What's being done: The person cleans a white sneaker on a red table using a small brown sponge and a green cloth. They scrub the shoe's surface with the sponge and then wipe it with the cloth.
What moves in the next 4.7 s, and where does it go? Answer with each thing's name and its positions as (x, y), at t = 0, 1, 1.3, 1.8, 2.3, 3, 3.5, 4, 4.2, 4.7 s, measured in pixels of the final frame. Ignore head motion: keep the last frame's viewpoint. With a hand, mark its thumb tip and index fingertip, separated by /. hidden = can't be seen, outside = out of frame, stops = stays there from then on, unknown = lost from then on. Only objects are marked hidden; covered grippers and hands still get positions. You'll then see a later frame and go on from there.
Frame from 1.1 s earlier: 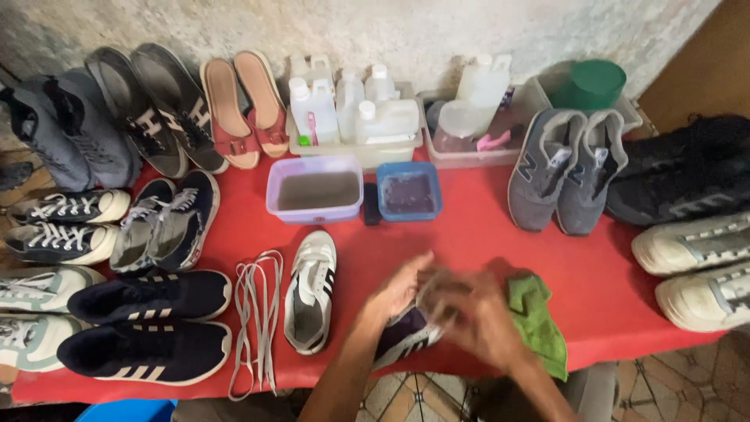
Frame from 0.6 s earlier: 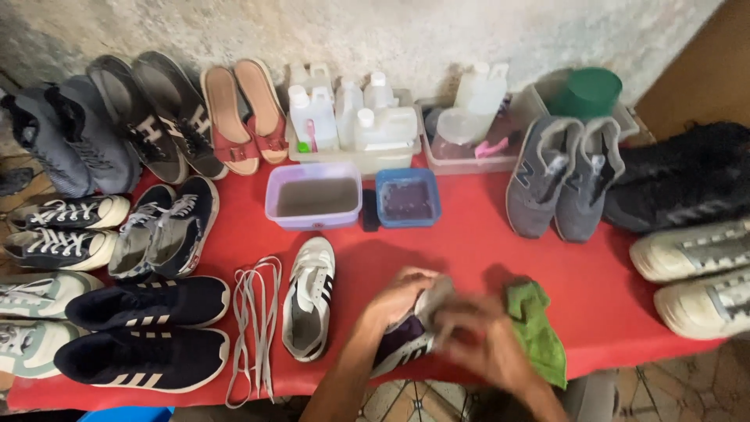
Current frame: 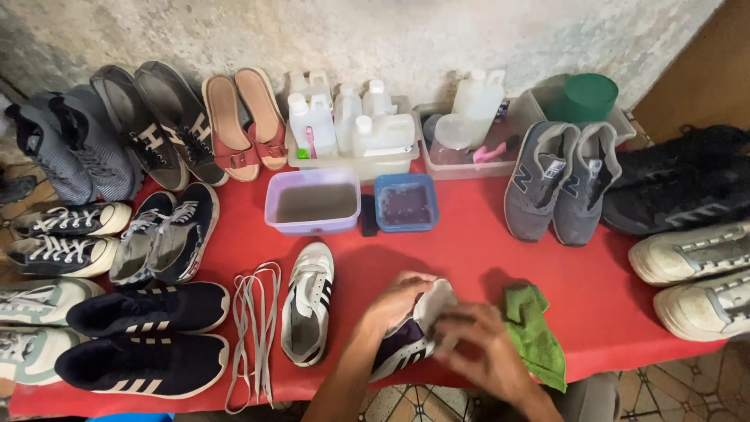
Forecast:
small brown scrubbing sponge: (443, 327) (446, 327) (435, 310) (432, 313) (434, 312) (444, 312) (440, 313) (438, 320) (445, 305) (446, 300)
left hand: (434, 286)/(437, 281) (434, 286)/(442, 282) (434, 286)/(444, 281) (437, 285)/(447, 288) (420, 273)/(433, 279) (421, 272)/(439, 282) (421, 273)/(436, 282) (420, 270)/(436, 282) stops
right hand: (437, 353)/(438, 326) (433, 345)/(440, 317) (428, 347)/(439, 316) (428, 338)/(431, 314) (425, 339)/(424, 315) (433, 321)/(436, 283) (442, 314)/(449, 291) (432, 334)/(434, 300) (430, 332)/(441, 294) (428, 327)/(438, 293)

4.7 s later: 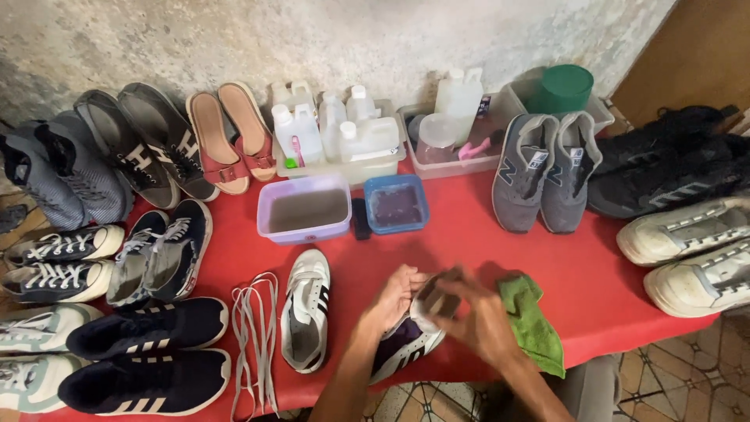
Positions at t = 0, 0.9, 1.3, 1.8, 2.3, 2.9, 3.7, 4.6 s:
small brown scrubbing sponge: (439, 298) (430, 323) (441, 297) (444, 296) (439, 305) (443, 294) (442, 294) (434, 310)
left hand: (410, 270)/(431, 280) (412, 270)/(431, 279) (409, 270)/(425, 275) (412, 271)/(434, 276) (408, 266)/(431, 274) (410, 270)/(427, 274) (413, 271)/(434, 276) (430, 290)/(435, 281)
right hand: (424, 326)/(432, 292) (420, 345)/(419, 305) (431, 326)/(435, 293) (426, 317)/(425, 298) (426, 331)/(428, 298) (427, 321)/(435, 287) (427, 321)/(434, 288) (431, 342)/(430, 309)

